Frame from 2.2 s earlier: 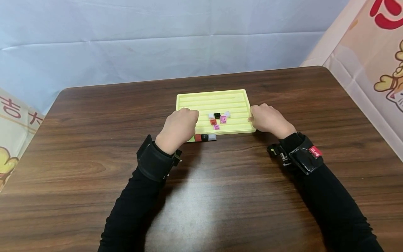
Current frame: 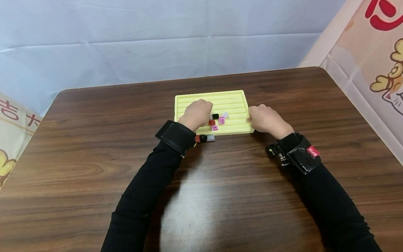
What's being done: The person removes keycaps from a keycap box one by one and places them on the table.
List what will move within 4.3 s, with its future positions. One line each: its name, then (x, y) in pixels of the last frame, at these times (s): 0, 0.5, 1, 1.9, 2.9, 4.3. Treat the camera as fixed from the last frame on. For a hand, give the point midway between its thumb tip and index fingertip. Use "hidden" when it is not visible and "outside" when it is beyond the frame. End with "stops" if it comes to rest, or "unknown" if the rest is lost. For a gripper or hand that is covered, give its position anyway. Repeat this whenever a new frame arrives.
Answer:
left hand: (212, 116) (213, 116) (214, 115) (216, 122) (231, 139) unknown

